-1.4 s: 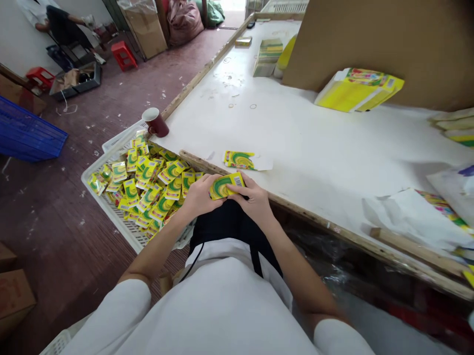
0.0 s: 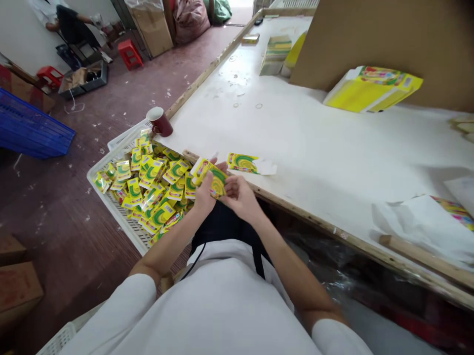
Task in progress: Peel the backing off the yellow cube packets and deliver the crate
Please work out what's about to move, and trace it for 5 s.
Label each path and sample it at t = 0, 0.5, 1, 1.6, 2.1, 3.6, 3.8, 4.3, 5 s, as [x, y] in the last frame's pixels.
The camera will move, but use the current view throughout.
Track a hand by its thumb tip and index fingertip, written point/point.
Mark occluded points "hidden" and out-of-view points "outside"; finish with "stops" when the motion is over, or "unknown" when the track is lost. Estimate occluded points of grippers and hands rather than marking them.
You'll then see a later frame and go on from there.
yellow and green packet box: [211, 177] [221, 184] [225, 185] [229, 198] [230, 203] [224, 193] [222, 196] [224, 196] [207, 190]
left hand: [209, 168]/[221, 163] [213, 181]/[212, 174] [235, 198]/[226, 175] [232, 210]/[227, 180] [231, 212]/[231, 192] [224, 204]/[225, 185] [222, 207]/[224, 188] [222, 207]/[224, 188] [207, 200]/[202, 180]
right hand: [219, 196]/[229, 182] [231, 188]/[231, 184] [241, 189]/[231, 181] [237, 188]/[233, 191] [230, 196]/[228, 190] [231, 200]/[224, 194] [231, 205]/[224, 199] [231, 203]/[223, 199] [212, 200]/[217, 169]

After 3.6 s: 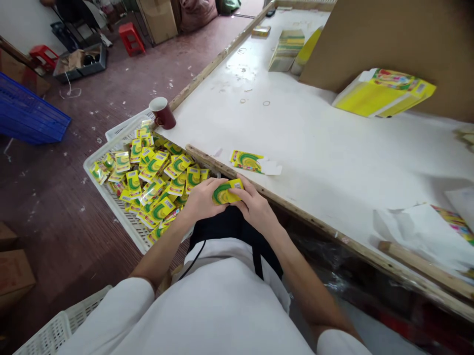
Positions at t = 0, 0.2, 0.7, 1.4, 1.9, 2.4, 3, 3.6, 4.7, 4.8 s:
yellow and green packet box: [227, 191] [225, 195] [227, 195] [209, 187] [178, 181] hidden hidden hidden hidden hidden
yellow and green packet box: [250, 162] [250, 162] [250, 162] [250, 162] [248, 161] [204, 183] [234, 196] [246, 201] [249, 211] [249, 214]
left hand: [227, 203]/[228, 183] [224, 206]/[227, 186] [225, 206]/[227, 186] [209, 197]/[205, 177] [189, 184]/[184, 173] [198, 164]/[212, 171] [226, 187]/[229, 186] [254, 211]/[243, 180] [244, 214]/[249, 204] [243, 215]/[248, 206]
right hand: [234, 199]/[227, 192] [234, 204]/[227, 198] [234, 202]/[226, 197] [214, 198]/[222, 166] [255, 171]/[257, 160] [210, 205]/[219, 193] [245, 203]/[249, 201] [260, 212]/[254, 207] [254, 210]/[247, 200] [253, 214]/[246, 202]

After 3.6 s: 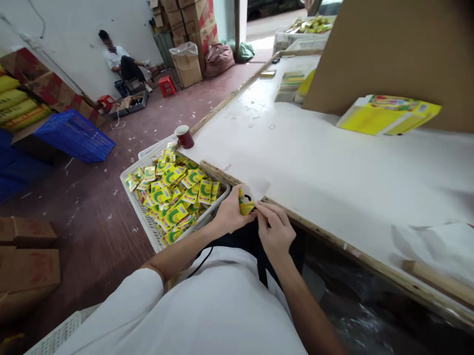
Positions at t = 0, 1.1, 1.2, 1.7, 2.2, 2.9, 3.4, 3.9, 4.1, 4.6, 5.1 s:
yellow and green packet box: [247, 202] [251, 214] [251, 216] [246, 215] [240, 208] [245, 218] [248, 221] [250, 222] [249, 222] [247, 224] [252, 224]
left hand: [257, 215]/[247, 187] [249, 219]/[253, 209] [248, 220]/[252, 211] [241, 218]/[247, 205] [238, 217]/[241, 201] [242, 228]/[249, 207] [246, 232]/[253, 210] [243, 232]/[248, 215] [243, 231]/[247, 217] [241, 232]/[247, 220] [244, 233]/[251, 220]
right hand: [260, 214]/[253, 207] [254, 212]/[251, 205] [254, 215]/[250, 208] [242, 212]/[246, 205] [239, 216]/[235, 201] [242, 226]/[237, 219] [247, 230]/[240, 224] [259, 230]/[251, 222] [257, 230]/[249, 222] [254, 233]/[248, 223] [259, 233]/[252, 225]

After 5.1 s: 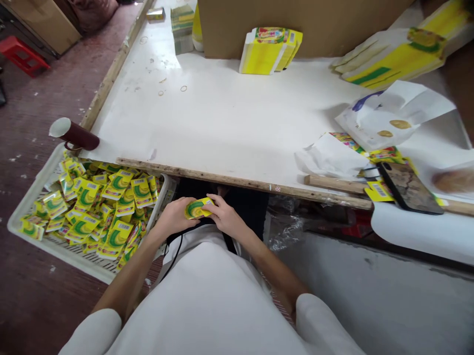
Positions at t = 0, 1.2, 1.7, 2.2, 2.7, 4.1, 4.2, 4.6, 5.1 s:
yellow and green packet box: [199, 208] [199, 204] [198, 204] [191, 201] [88, 234] hidden hidden hidden hidden
white plastic crate of yellow packets: [93, 208] [93, 208] [93, 208] [93, 208] [93, 208] [66, 245] [64, 250] [81, 246] [81, 246]
left hand: [196, 220]/[198, 203] [196, 214]/[196, 198] [198, 215]/[196, 198] [195, 212]/[189, 193] [118, 236]/[85, 234] [58, 312]/[35, 316] [56, 314]/[33, 320] [58, 293]/[29, 302] [70, 239]/[55, 238]
right hand: [208, 212]/[200, 209] [208, 213]/[197, 205] [200, 212]/[201, 183] [196, 199]/[195, 180] [177, 206]/[177, 190] [123, 240]/[118, 210] [122, 243]/[119, 214] [152, 223]/[147, 205] [171, 212]/[171, 204]

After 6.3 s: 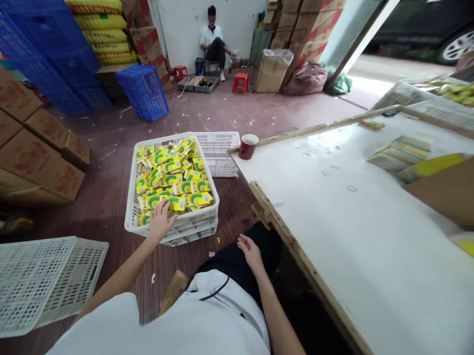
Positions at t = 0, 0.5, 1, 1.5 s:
left hand: [176, 214]/[169, 202] [179, 214]/[180, 206] [181, 212]/[176, 198] [167, 218]/[154, 203]
right hand: [238, 240]/[238, 235] [245, 247]/[244, 242] [249, 254]/[247, 250] [233, 232]/[230, 227]

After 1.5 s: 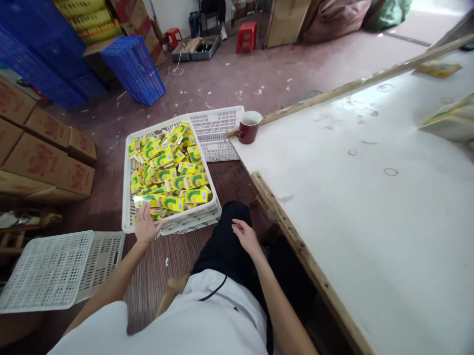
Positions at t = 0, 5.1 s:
right hand: [234, 226]/[232, 220] [213, 202]/[223, 205]

